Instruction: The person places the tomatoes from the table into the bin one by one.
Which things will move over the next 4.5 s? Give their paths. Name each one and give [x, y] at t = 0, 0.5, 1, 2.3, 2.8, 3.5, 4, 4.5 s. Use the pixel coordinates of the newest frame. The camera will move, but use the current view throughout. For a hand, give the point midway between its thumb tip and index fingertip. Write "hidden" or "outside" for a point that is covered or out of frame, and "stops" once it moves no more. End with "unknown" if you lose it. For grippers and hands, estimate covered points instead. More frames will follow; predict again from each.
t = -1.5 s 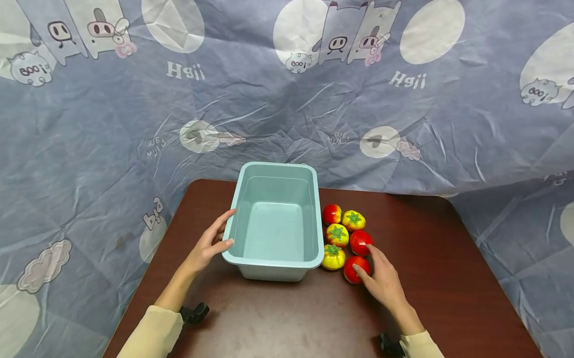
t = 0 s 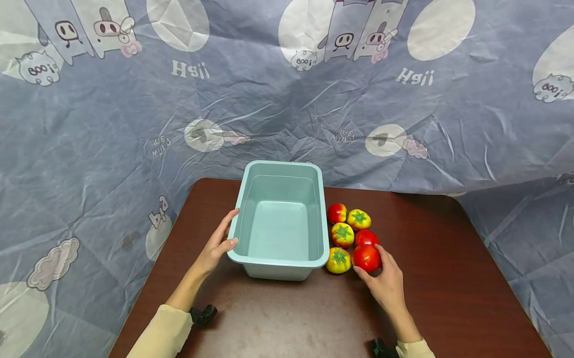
red and yellow tomato: [366, 259] [362, 250] [355, 242] [325, 225] [315, 226] [282, 258] stops
right hand: [372, 257] [368, 249] [361, 240] [332, 221] [324, 222] [326, 222] [345, 230] [348, 243]

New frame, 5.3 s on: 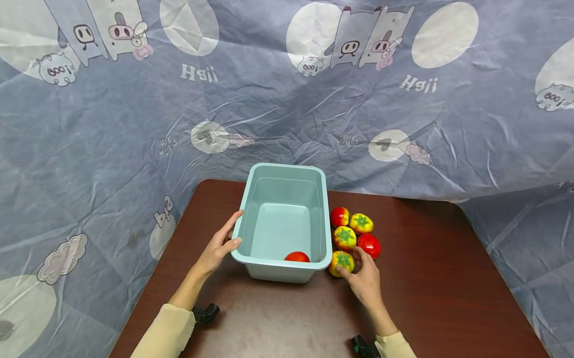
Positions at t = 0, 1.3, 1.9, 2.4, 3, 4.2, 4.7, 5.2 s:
red and yellow tomato: [341, 264] [341, 259] [344, 249] [344, 237] [343, 219] [310, 208] [298, 211] [263, 223]
right hand: [353, 258] [350, 259] [352, 250] [354, 235] [355, 219] [323, 207] [309, 210] [312, 209]

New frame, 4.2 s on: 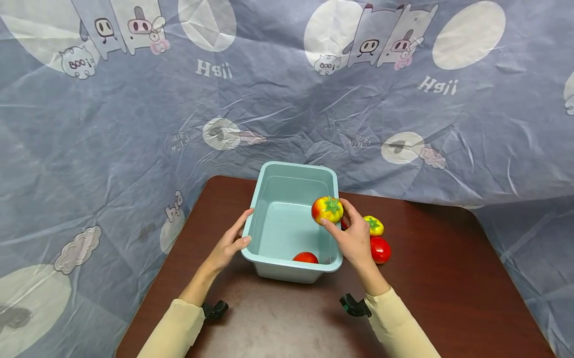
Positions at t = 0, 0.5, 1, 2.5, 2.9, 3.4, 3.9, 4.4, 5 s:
red and yellow tomato: [327, 211] [314, 213] [279, 225] stops
red and yellow tomato: [359, 240] [359, 240] [359, 240] [354, 239] [356, 239] [358, 239] [358, 240] [359, 236] [360, 224]
right hand: [336, 209] [321, 211] [324, 210] [362, 235] [363, 238] [365, 237] [364, 238] [364, 237] [367, 222]

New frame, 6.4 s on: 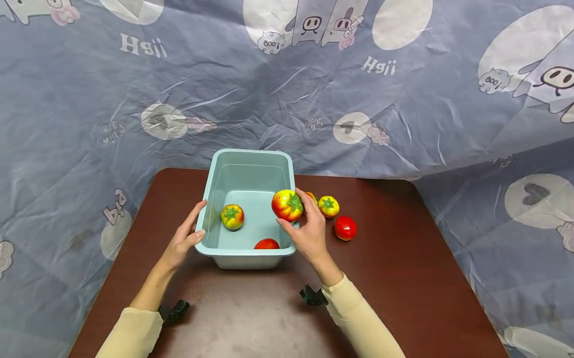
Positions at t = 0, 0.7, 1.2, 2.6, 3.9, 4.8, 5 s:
red and yellow tomato: [288, 206] [292, 206] [250, 195] stops
red and yellow tomato: [345, 229] [345, 229] [345, 229] [345, 227] [339, 214] [308, 203] [302, 203]
right hand: [294, 204] [293, 206] [293, 205] [352, 220] [346, 211] [317, 200] [310, 200]

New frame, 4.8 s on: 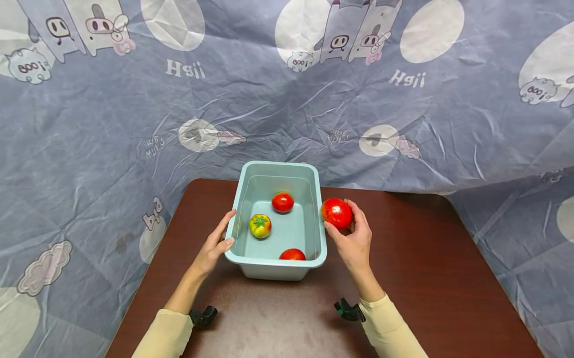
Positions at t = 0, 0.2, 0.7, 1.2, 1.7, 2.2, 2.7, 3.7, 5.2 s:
red and yellow tomato: [336, 214] [330, 214] [319, 214] [290, 221] stops
red and yellow tomato: [355, 219] [355, 219] [355, 219] [355, 219] [355, 219] [355, 219] [355, 220] [358, 218] [341, 198]
right hand: [343, 211] [337, 211] [325, 212] [322, 214] [335, 213] [354, 214] [364, 219] [367, 221] [352, 200]

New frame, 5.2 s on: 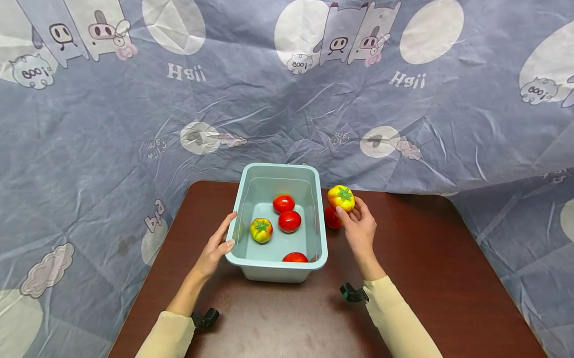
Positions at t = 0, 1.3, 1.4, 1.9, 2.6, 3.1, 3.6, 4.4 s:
red and yellow tomato: [341, 199] [313, 203] [307, 204] [289, 241] stops
red and yellow tomato: [333, 218] [333, 218] [333, 218] [333, 218] [333, 218] [334, 217] [334, 217] [332, 198]
right hand: [352, 201] [325, 206] [325, 206] [345, 204] [350, 212] [348, 215] [344, 217] [342, 200]

